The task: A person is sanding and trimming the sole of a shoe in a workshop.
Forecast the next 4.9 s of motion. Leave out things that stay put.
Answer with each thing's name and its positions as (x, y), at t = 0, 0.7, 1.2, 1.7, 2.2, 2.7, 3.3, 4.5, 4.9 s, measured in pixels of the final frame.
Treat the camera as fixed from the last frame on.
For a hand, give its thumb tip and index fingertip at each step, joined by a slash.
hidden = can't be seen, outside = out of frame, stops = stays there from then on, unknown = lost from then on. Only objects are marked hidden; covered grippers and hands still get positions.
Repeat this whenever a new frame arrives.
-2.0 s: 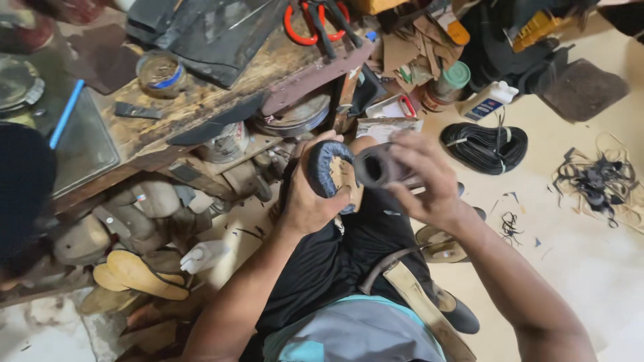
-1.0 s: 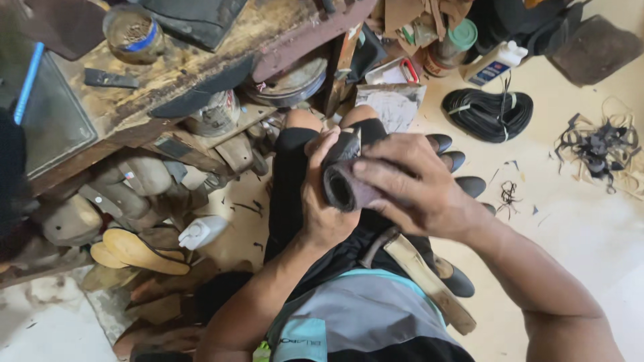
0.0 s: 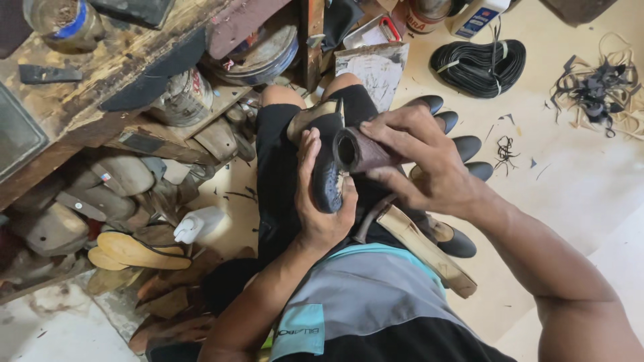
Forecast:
black shoe on wooden last: (325, 151) (327, 150) (324, 164) (326, 156) (331, 157) (328, 149) (327, 149) (335, 155) (332, 162)
rolled brown sandpaper: (362, 152) (351, 179) (354, 173) (341, 207) (358, 131) (343, 119) (352, 94) (356, 215) (359, 139)
left hand: (347, 175)/(317, 142) (350, 185)/(314, 147) (310, 148)/(298, 129) (309, 154)/(298, 138) (316, 148)/(302, 128) (313, 140)/(302, 119) (311, 142)/(302, 122) (312, 141)/(298, 127) (313, 148)/(298, 132)
right hand: (368, 181)/(363, 137) (365, 195)/(356, 157) (352, 200)/(355, 159) (358, 213)/(342, 197) (360, 156)/(357, 126) (356, 130)/(343, 111) (358, 112)/(345, 96) (373, 228)/(351, 211) (359, 157)/(358, 120)

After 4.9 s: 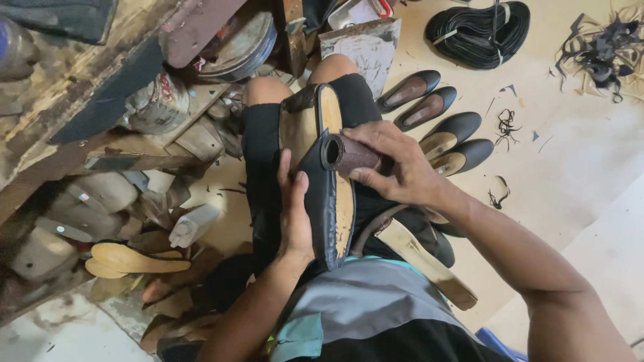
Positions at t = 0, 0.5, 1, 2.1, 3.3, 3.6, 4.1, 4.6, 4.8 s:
black shoe on wooden last: (322, 176) (320, 168) (324, 169) (320, 169) (307, 192) (261, 176) (255, 166) (186, 236) (205, 227)
rolled brown sandpaper: (348, 156) (351, 121) (351, 122) (332, 224) (332, 158) (336, 133) (351, 110) (385, 69) (295, 72)
left hand: (299, 165)/(283, 144) (299, 160)/(281, 139) (297, 163)/(281, 141) (296, 159)/(288, 132) (276, 181)/(281, 145) (207, 200)/(216, 164) (190, 189)/(181, 149) (93, 226)/(93, 155) (144, 180)/(165, 135)
right hand: (350, 175)/(346, 134) (346, 147)/(349, 103) (347, 144)/(350, 104) (347, 246)/(326, 219) (337, 178)/(329, 151) (334, 154)/(332, 121) (341, 141)/(339, 103) (379, 68)/(385, 32) (288, 77)/(286, 24)

